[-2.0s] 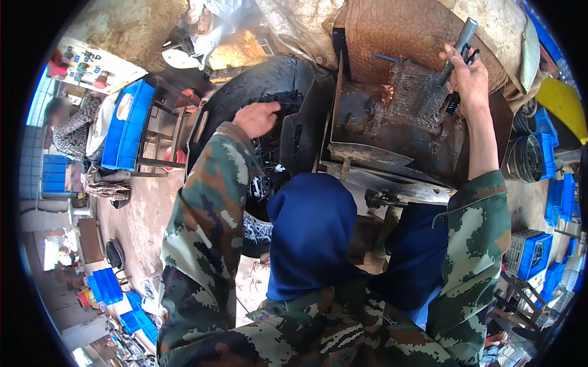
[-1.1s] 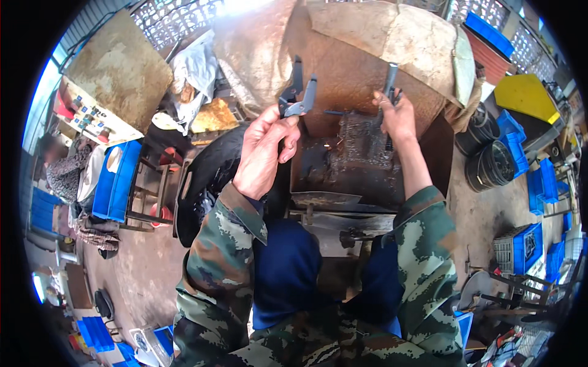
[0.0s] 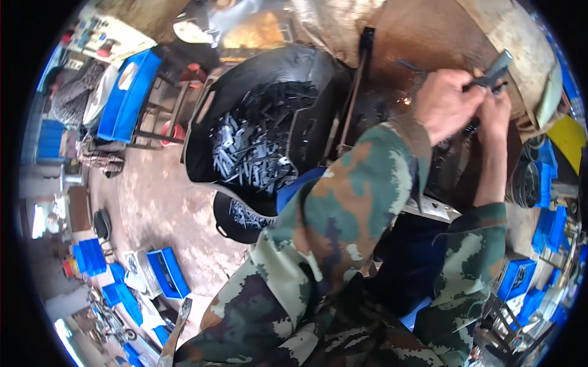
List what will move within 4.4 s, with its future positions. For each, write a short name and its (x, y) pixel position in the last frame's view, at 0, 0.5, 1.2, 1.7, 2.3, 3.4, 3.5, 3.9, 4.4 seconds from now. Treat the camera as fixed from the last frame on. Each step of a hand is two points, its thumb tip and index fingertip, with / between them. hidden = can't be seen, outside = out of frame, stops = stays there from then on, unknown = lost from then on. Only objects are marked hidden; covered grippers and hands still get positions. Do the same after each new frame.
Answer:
hinged metal grinding jig with lever handle: (459, 124) (429, 102) (426, 102) (449, 120) (450, 166) (440, 182) stops
stack of dark metal blades: (497, 90) (505, 93) (503, 89) (498, 92) (467, 201) (479, 180) (476, 173) (483, 180) (485, 196)
flat metal blade: (411, 66) (411, 66) (411, 66) (411, 66) hidden (464, 120) (469, 125) (470, 143) (490, 160)
dark metal blade: (481, 83) (486, 76) (482, 83) (477, 82) (464, 87) (469, 119) (476, 126) (441, 106) (433, 128)
dark metal blade: (480, 81) (487, 75) (484, 81) (478, 80) (461, 82) (455, 108) (461, 114) (431, 98) (422, 120)
left hand: (484, 95)/(484, 100) (481, 86)/(478, 91) (479, 95)/(476, 88) (476, 91)/(471, 93) (458, 100)/(450, 100) (457, 125)/(450, 131) (465, 132)/(459, 140) (425, 103)/(427, 112) (412, 123)/(417, 124)
right hand: (491, 81)/(487, 81) (489, 86)/(485, 79) (484, 76)/(482, 76) (485, 74)/(482, 79) (439, 206)/(448, 186) (490, 148)/(483, 143) (486, 143)/(480, 138) (492, 148)/(485, 152) (510, 164)/(499, 164)

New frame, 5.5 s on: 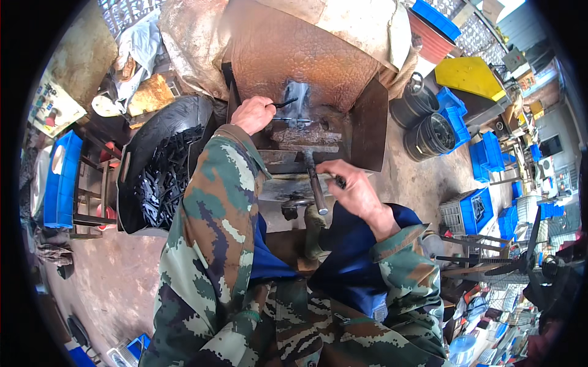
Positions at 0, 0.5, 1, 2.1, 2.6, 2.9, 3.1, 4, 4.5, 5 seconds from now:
hinged metal grinding jig with lever handle: (308, 150) (308, 134) (305, 104) (308, 98) (305, 104) (305, 103) (304, 110) (314, 107) (315, 95) (310, 98)
stack of dark metal blades: (339, 181) (339, 167) (336, 73) (333, 73) (317, 61) (322, 48) (325, 53) (339, 77) (336, 86) (329, 84)
dark metal blade: (279, 105) (281, 92) (438, 101) (499, 245) (447, 262) (388, 164) (363, 132) (300, 67) (309, 78) (301, 82)
left hand: (271, 108)/(268, 107) (274, 96)/(273, 99) (430, 114)/(448, 155) (483, 231)/(477, 267) (436, 275)/(443, 259) (449, 287)/(449, 276) (459, 251)/(456, 241) (294, 75)/(300, 84) (302, 82)/(305, 90) (299, 87)/(299, 89)
right hand: (330, 184)/(322, 171) (318, 172)/(318, 155) (316, 71)/(322, 68) (314, 57)/(323, 57) (301, 60)/(313, 58) (297, 55)/(314, 51) (311, 53)/(317, 57) (324, 54)/(324, 55) (322, 58)/(327, 64) (315, 57)/(320, 59)

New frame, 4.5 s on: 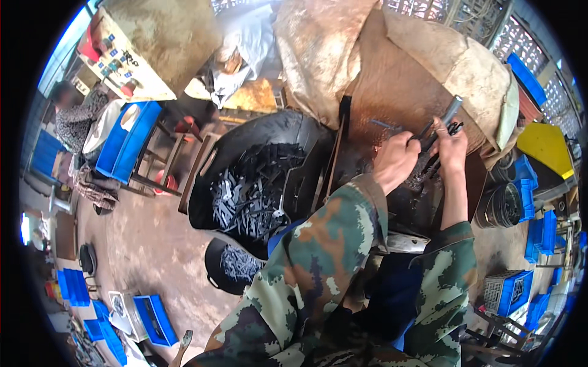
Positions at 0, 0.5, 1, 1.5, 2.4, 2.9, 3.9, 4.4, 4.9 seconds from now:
hinged metal grinding jig with lever handle: (420, 156) (415, 157) (416, 158) (416, 157) (416, 159) (414, 161) (407, 209) (410, 216) (410, 216)
stack of dark metal blades: (441, 151) (434, 147) (433, 145) (438, 135) (435, 141) (434, 139) (441, 191) (442, 222) (434, 200)
dark metal blade: (386, 126) (386, 126) (386, 126) (386, 126) (386, 126) (386, 126) (390, 158) (391, 171) (428, 164)
dark metal blade: (420, 138) (410, 136) (415, 136) (411, 133) (415, 135) (413, 135) (394, 152) (385, 161) (424, 162)
left hand: (414, 141)/(412, 148) (407, 143)/(404, 141) (407, 142)/(408, 150) (402, 140)/(404, 146) (409, 141)/(406, 144) (409, 140)/(404, 141) (392, 157)/(386, 153) (376, 162)/(373, 159) (423, 170)/(420, 180)
right hand: (435, 118)/(438, 124) (428, 115)/(431, 117) (425, 114)/(430, 116) (426, 113)/(429, 117) (426, 113)/(429, 117) (424, 113)/(428, 118) (400, 252)/(397, 236) (427, 205)/(427, 203) (443, 167)/(436, 171)

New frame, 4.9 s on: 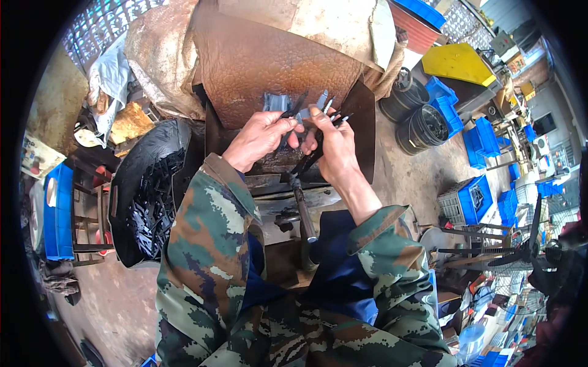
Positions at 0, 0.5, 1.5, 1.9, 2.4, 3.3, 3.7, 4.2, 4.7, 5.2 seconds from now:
hinged metal grinding jig with lever handle: (292, 172) (292, 172) (292, 172) (293, 169) (291, 158) (297, 115) (293, 115) (285, 115) stops
stack of dark metal blades: (321, 145) (322, 151) (347, 157) (317, 206) (327, 184) (318, 95) (323, 96) (317, 96) stops
dark metal blade: (306, 113) (312, 125) hidden hidden hidden hidden hidden hidden hidden hidden
dark metal blade: (290, 112) (270, 117) (279, 136) (280, 137) (269, 122) (248, 95) stops
pair of dark metal blades: hidden hidden hidden hidden hidden hidden hidden (154, 216) (140, 213) (158, 160)
left hand: (295, 120)/(299, 131) (264, 122)/(266, 124) (265, 134)/(264, 131) (259, 133)/(258, 131) (262, 120)/(257, 117) (279, 105)/(274, 106) (242, 119)/(243, 113) (159, 220)/(149, 217) (144, 215)/(142, 212) (156, 173)/(164, 167)
right hand: (316, 109)/(312, 115) (324, 112)/(321, 125) (344, 129)/(342, 130) (315, 212)/(305, 196) (306, 189)/(305, 168) (301, 66)/(309, 70) (303, 66)/(310, 66) (297, 66)/(299, 69) (293, 66)/(296, 71) (293, 67)/(302, 72)

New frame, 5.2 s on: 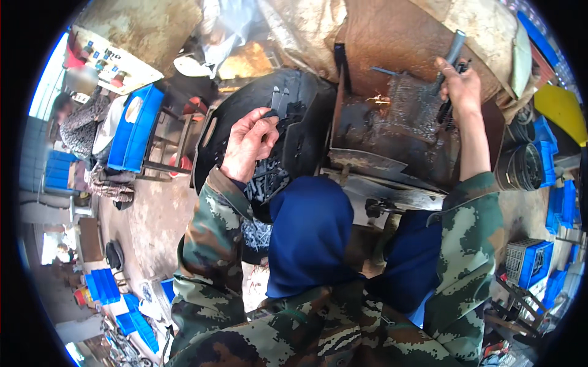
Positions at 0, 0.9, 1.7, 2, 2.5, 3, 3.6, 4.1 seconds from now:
stack of dark metal blades: (450, 96) (444, 97) (477, 124) (504, 152) (522, 210) (495, 251) (510, 255) outside
pair of dark metal blades: (276, 106) (416, 72) (432, 86) (469, 104) (512, 145) (517, 206) (515, 195) (478, 124)
left hand: (271, 118)/(280, 116) (421, 86)/(426, 93) (440, 91)/(446, 96) (474, 111)/(483, 117) (525, 163)/(525, 167) (520, 227)/(516, 221) (520, 222)/(517, 212) (479, 128)/(475, 134)
right hand: (437, 60)/(444, 68) (432, 62)/(442, 63) (494, 101)/(491, 95) (520, 129)/(523, 127) (510, 203)/(520, 176) (485, 246)/(498, 222) (501, 275)/(492, 276) outside

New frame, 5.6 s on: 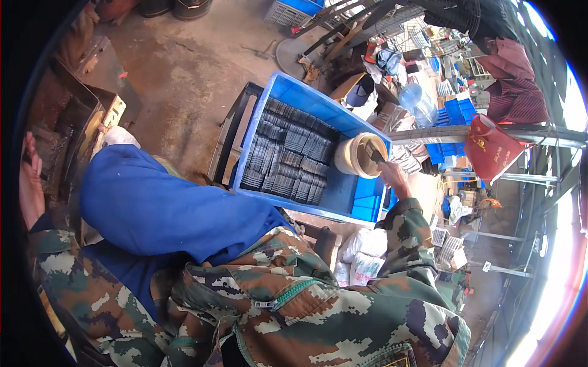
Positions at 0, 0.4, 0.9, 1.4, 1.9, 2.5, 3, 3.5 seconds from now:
stack of dark metal blades: (376, 156) (379, 160) (324, 150) (293, 159) (301, 169) (306, 156) (301, 158) (293, 160)
right hand: (378, 163)/(377, 172) (379, 166)/(374, 173) (327, 157)/(321, 164) (293, 154)/(287, 164) (297, 153)/(299, 162) (297, 141)/(300, 143) (303, 146)/(305, 147) (293, 152)/(301, 148)

